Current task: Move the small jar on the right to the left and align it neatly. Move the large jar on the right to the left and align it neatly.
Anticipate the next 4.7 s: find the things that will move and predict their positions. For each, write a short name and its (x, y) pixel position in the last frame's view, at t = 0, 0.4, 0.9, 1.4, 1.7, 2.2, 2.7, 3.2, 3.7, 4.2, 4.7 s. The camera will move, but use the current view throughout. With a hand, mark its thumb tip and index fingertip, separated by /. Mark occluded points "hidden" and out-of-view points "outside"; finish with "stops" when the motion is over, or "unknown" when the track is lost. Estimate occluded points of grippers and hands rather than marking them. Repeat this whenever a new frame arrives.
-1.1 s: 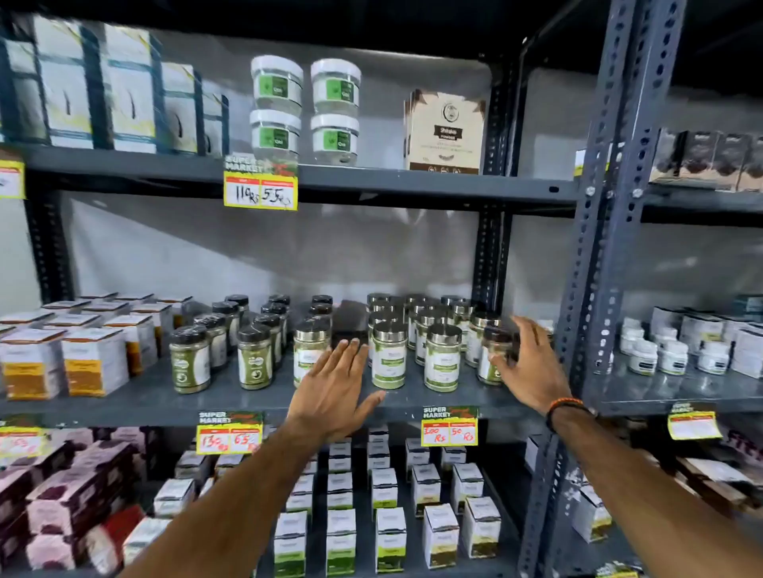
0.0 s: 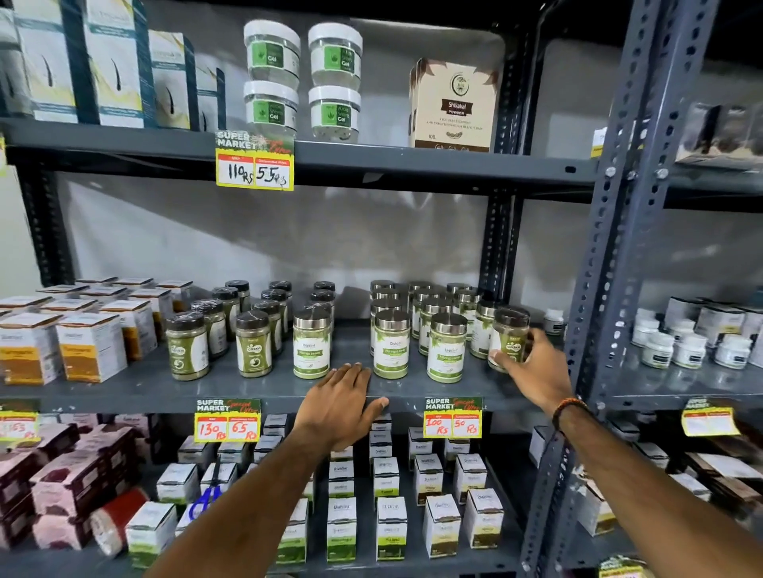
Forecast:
small dark-lidded jar with green label: (509, 338) (449, 311) (278, 358) (269, 356) stops
large silver-lidded jar with white and green label: (312, 343) (312, 343) (312, 343) (312, 343) (312, 343) (311, 338) (332, 339) (480, 326) (509, 346) (501, 348) (502, 345)
left hand: (384, 395)/(366, 363) (342, 357)/(325, 320) (190, 373)/(176, 351) (174, 385)/(164, 372) (172, 386)/(165, 370) (172, 386)/(165, 369) (163, 370)/(147, 346) (349, 350)/(336, 314) (370, 380)/(354, 360) (368, 381)/(355, 371) (370, 379)/(355, 369)
right hand: (493, 355)/(517, 335) (430, 331)/(459, 307) (257, 379)/(284, 352) (247, 375)/(274, 351) (259, 376)/(287, 348) (295, 370)/(320, 343) (319, 366)/(342, 340) (463, 350)/(486, 329) (497, 369)/(519, 348) (481, 374)/(506, 359) (479, 373)/(507, 354)

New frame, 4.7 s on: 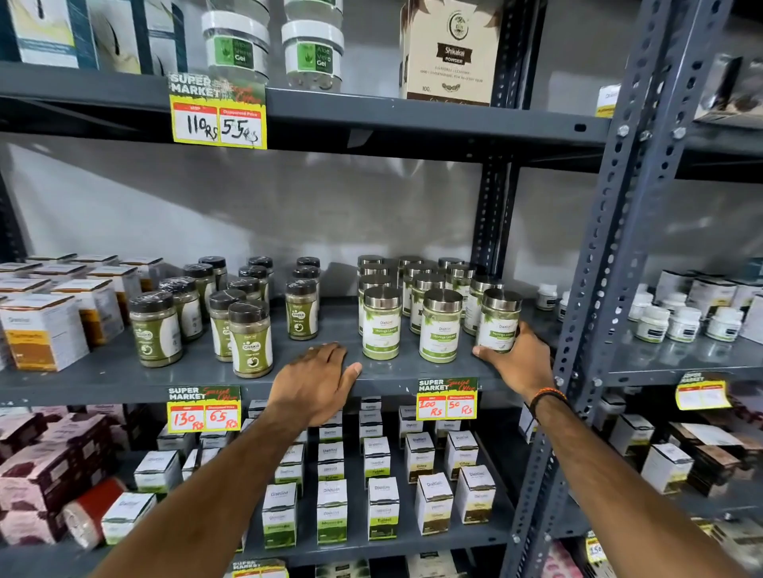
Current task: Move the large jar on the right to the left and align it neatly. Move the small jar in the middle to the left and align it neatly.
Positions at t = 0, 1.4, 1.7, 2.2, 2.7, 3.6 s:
small dark-lidded jar with green label: (250, 338) (250, 338) (250, 338) (250, 338) (265, 334) (293, 324)
left hand: (359, 362)/(343, 351) (350, 357)/(331, 313) (227, 338)/(206, 295) (133, 365)/(111, 340) (139, 372)/(127, 359) (141, 373)/(129, 356)
right hand: (474, 352)/(503, 331) (427, 349)/(460, 313) (285, 354)/(323, 314) (224, 369)/(271, 324) (243, 366)/(268, 339) (274, 360)/(295, 341)

